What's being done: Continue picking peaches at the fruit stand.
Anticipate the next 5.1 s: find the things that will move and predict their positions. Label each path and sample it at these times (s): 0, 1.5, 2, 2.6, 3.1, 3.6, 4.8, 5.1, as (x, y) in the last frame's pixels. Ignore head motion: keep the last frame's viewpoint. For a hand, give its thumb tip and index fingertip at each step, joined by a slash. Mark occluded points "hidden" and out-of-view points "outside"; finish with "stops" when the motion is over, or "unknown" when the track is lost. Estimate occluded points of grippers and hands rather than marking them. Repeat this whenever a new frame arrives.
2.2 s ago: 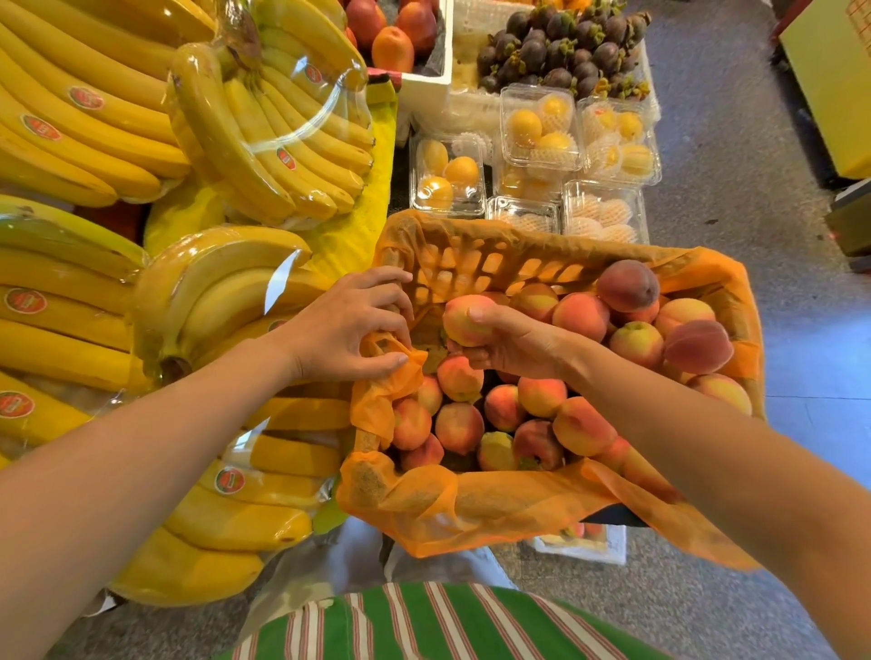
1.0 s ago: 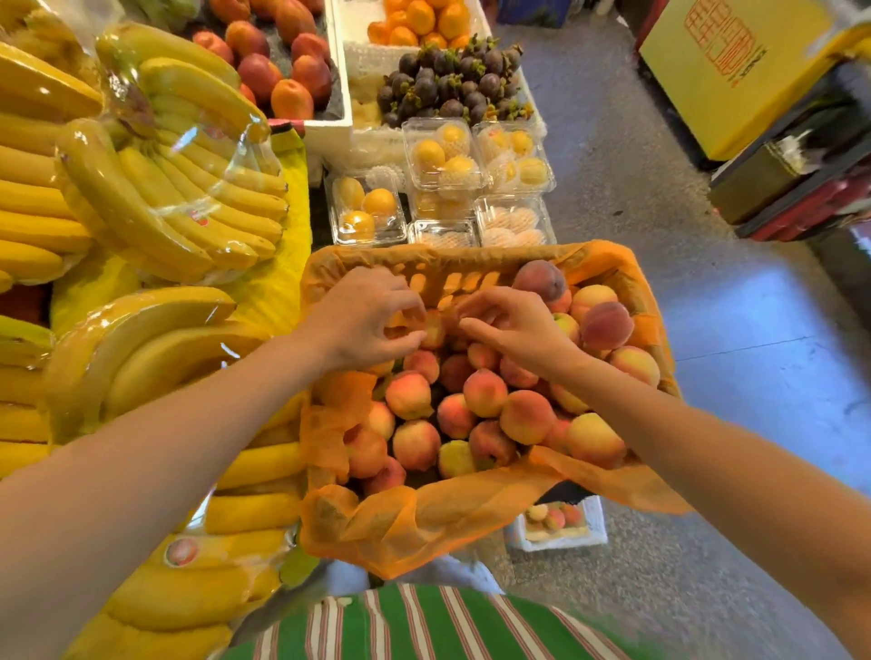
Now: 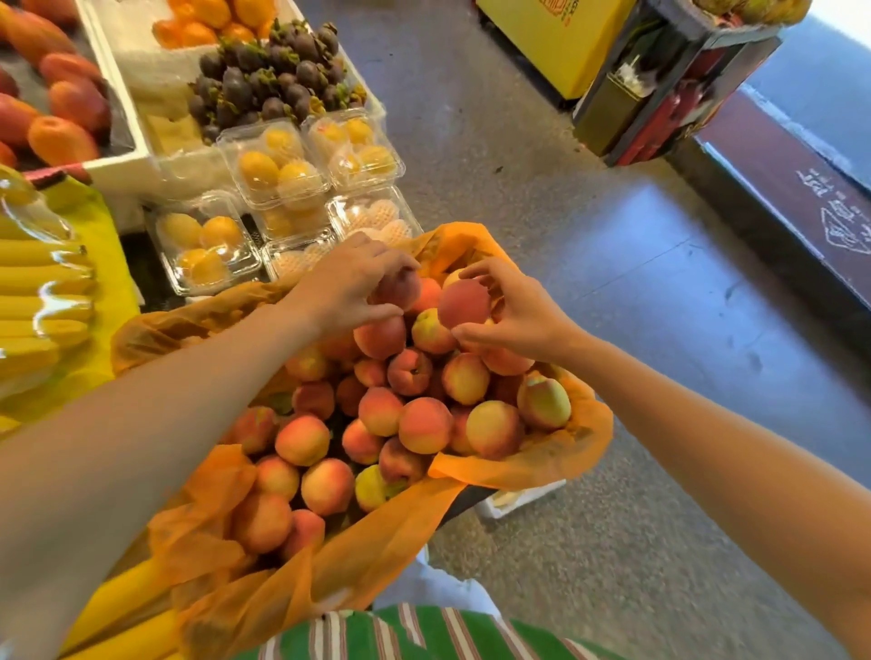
dark purplish peach: (397, 286) (274, 392) (257, 407) hidden hidden hidden hidden hidden
deep red peach: (464, 303) (333, 464) (304, 481) stops
red peach: (380, 333) (380, 333) (380, 333) (388, 335) (335, 385) (261, 410) hidden hidden
red and yellow peach: (508, 357) (508, 357) (508, 357) (505, 352) (419, 398) (335, 445) (350, 461) (350, 461)
left hand: (401, 315)/(414, 268) (288, 410)/(294, 376) (291, 387)/(302, 373) (391, 365)/(407, 310) (331, 419)/(358, 369) (238, 426)/(280, 389) (407, 361)/(428, 322) (429, 367)/(460, 321)
right hand: (451, 331)/(461, 279) (333, 492)/(321, 436) (329, 468)/(315, 436) (504, 384)/(486, 328) (417, 418)/(410, 370) (335, 462)/(327, 416) (476, 387)/(470, 366) (539, 429)/(519, 374)

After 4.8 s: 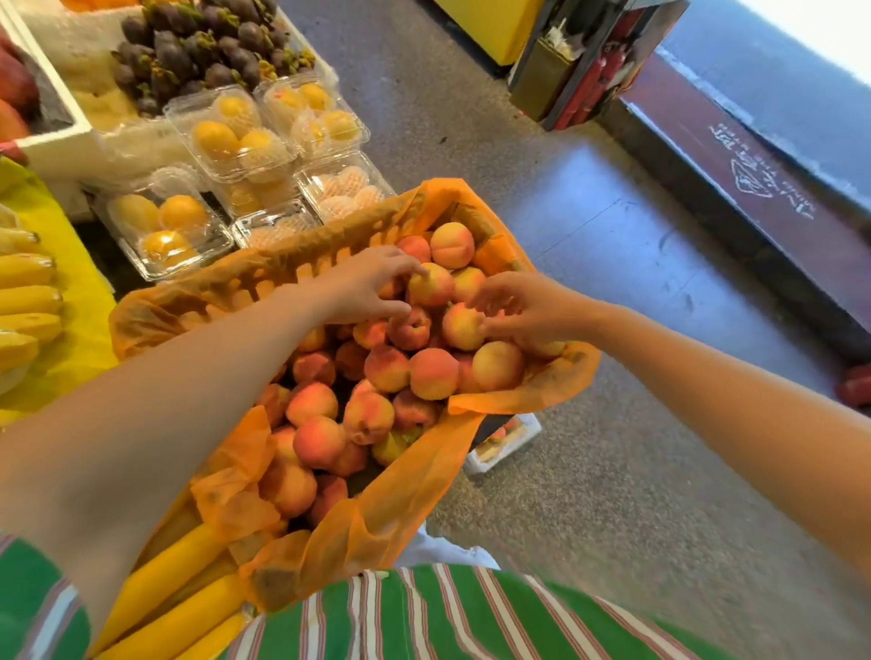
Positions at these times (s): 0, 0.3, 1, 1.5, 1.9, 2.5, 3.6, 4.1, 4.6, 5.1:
yellow peach with red blush: (430, 284) (432, 286) (346, 357) (265, 400) (260, 417) (260, 417) (260, 417) (260, 417) hidden hidden
greenish-yellow peach: (544, 344) (536, 333) (423, 367) (345, 467) (348, 474) stops
large yellow-orange peach: (498, 365) (498, 365) (498, 365) (498, 365) (498, 365) (493, 363) (327, 381) (337, 362) stops
creased red peach: (410, 328) (410, 328) (410, 328) (410, 328) (410, 328) (415, 326) (281, 364) stops
yellow peach with red blush: (464, 325) (464, 325) (464, 325) (464, 325) (464, 325) (464, 325) (464, 325) (463, 323) (464, 324) (402, 421)
red-orange peach: (434, 373) (434, 373) (434, 373) (434, 373) (434, 373) (434, 373) (434, 373) (434, 373) (429, 366) (323, 397)
left hand: (410, 313)/(424, 275) (429, 319)/(451, 273) (340, 380)/(368, 360) (263, 407)/(297, 391) (355, 339)/(359, 335) (412, 349)/(430, 307) (282, 364)/(303, 340) (396, 333)/(406, 310) (429, 386)/(440, 347) (315, 412)/(348, 374)
right hand: (480, 327)/(472, 309) (540, 358)/(514, 314) (421, 386)/(402, 341) (347, 495)/(326, 445) (377, 409)/(367, 385) (487, 388)/(484, 341) (321, 395)/(318, 355) (450, 336)/(443, 306) (456, 348)/(445, 303) (400, 444)/(386, 394)

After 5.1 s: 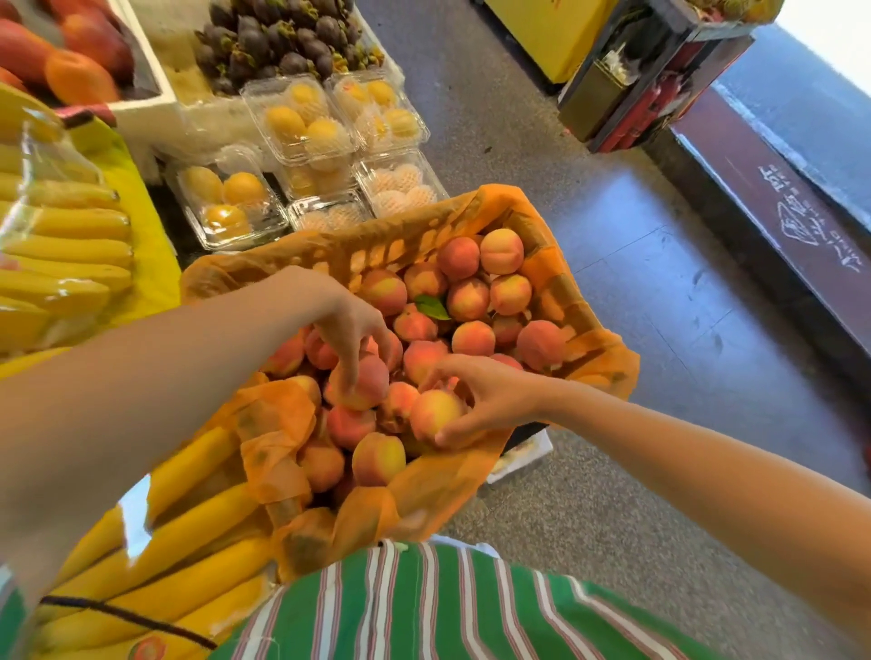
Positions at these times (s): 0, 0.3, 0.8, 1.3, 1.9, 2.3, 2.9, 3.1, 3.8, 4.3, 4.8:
yellow peach with red blush: (437, 415) (428, 432) (436, 432) stops
red-orange peach: (362, 381) (350, 359) (330, 346) (330, 346) (330, 346) (330, 346) hidden hidden hidden hidden hidden
red and olive-yellow peach: (382, 293) (382, 293) (394, 311) (407, 320) stops
red peach: (459, 257) (459, 257) (459, 257) (462, 254) (464, 262) (463, 291) (455, 318) (455, 301) (452, 300) (456, 280) (454, 300)
pale yellow-pink peach: (501, 252) (501, 252) (501, 252) (501, 248) (500, 252) (509, 291) (483, 399) stops
small orange-yellow peach: (509, 293) (509, 293) (509, 293) (509, 293) (509, 293) (509, 293) (509, 293) (509, 293) (504, 306) (468, 355) (468, 355)
left hand: (356, 394)/(388, 362) (347, 380)/(374, 341) (386, 334)/(408, 289) (458, 283)/(461, 239) (459, 277)/(468, 230) (460, 314)/(474, 274) (462, 338)/(463, 299) (466, 320)/(458, 281) (461, 322)/(457, 280) (470, 277)/(471, 260) (451, 314)/(465, 275)
right hand: (435, 437)/(425, 387) (429, 452)/(408, 405) (500, 340)/(494, 317) (507, 274)/(506, 225) (506, 278)/(499, 233) (515, 314)/(509, 267) (496, 414)/(470, 376) (495, 386)/(482, 362) (506, 327)/(507, 283) (483, 360)/(464, 324) (478, 334)/(468, 323)

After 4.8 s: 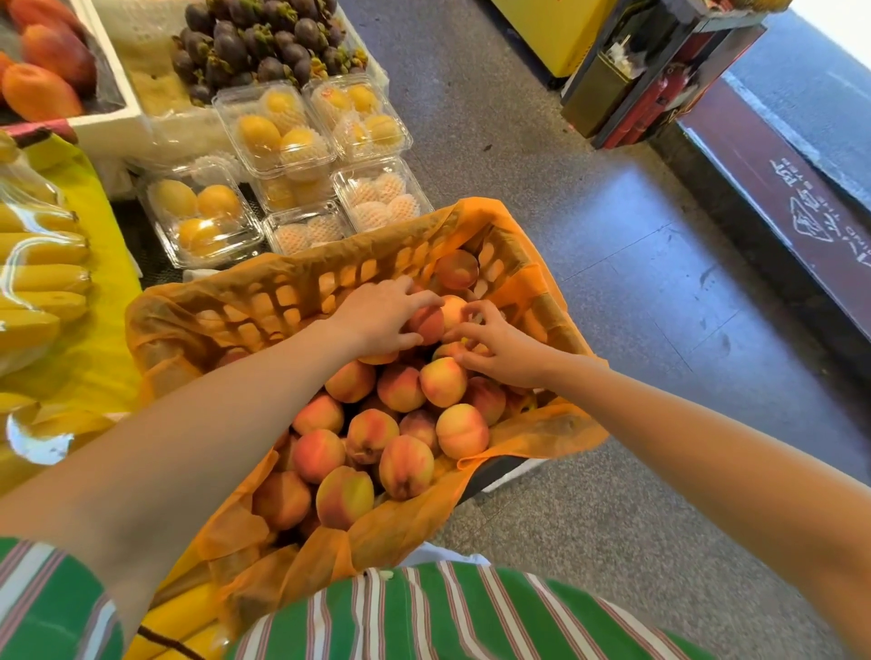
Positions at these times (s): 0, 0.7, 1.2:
red peach: (426, 324) (431, 333) (443, 350)
left hand: (426, 336)/(442, 294) (434, 349)/(437, 312) (489, 414)/(480, 405)
right hand: (454, 358)/(445, 345) (458, 382)/(451, 358) (505, 444)/(498, 441)

